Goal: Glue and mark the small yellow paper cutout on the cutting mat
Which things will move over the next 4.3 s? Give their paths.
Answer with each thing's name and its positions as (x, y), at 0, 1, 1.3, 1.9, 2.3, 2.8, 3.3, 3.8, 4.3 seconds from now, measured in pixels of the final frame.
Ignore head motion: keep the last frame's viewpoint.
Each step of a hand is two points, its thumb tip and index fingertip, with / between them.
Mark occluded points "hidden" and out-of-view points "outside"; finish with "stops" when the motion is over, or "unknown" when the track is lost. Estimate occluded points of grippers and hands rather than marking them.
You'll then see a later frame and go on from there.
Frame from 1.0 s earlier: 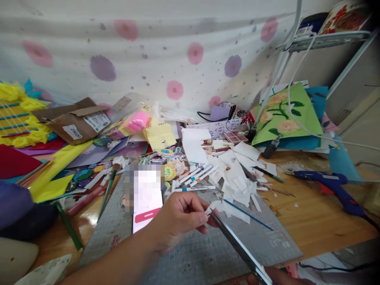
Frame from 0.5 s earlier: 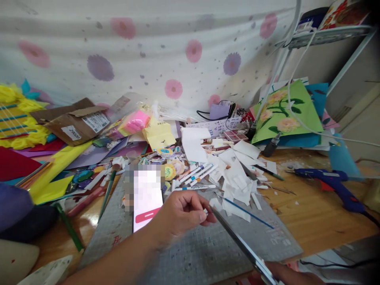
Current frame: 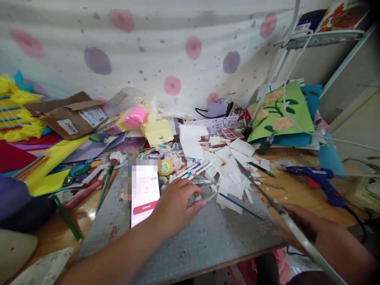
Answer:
large silver scissors: (285, 218) (278, 186) stops
thin white paper strip: (213, 194) (223, 202) (220, 204) (247, 173) (222, 205) (220, 207) (219, 212) (218, 198) (224, 196)
left hand: (203, 201)/(202, 196) (214, 205)/(212, 210) (214, 207)/(214, 210) (209, 201)/(205, 207) (214, 198)/(217, 193) (219, 209)/(211, 219) (216, 198)/(221, 215) (214, 201)/(215, 206) (209, 188)/(217, 206)
right hand: (280, 229)/(274, 210) (230, 212)/(228, 196) (225, 187)/(231, 198) (246, 164)/(252, 175) (228, 199)/(232, 208) (227, 199)/(233, 210) (231, 205)/(221, 204) (218, 197)/(224, 209) (239, 190)/(245, 201)

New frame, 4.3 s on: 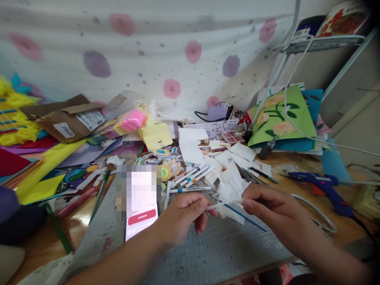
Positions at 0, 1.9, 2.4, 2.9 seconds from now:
thin white paper strip: (224, 204) hidden (102, 221) (102, 221)
left hand: (209, 198)/(217, 217) (238, 280)/(239, 268) unknown
right hand: (241, 201)/(247, 213) (168, 176)/(176, 185) (105, 185)/(101, 184) (244, 142)/(242, 145)

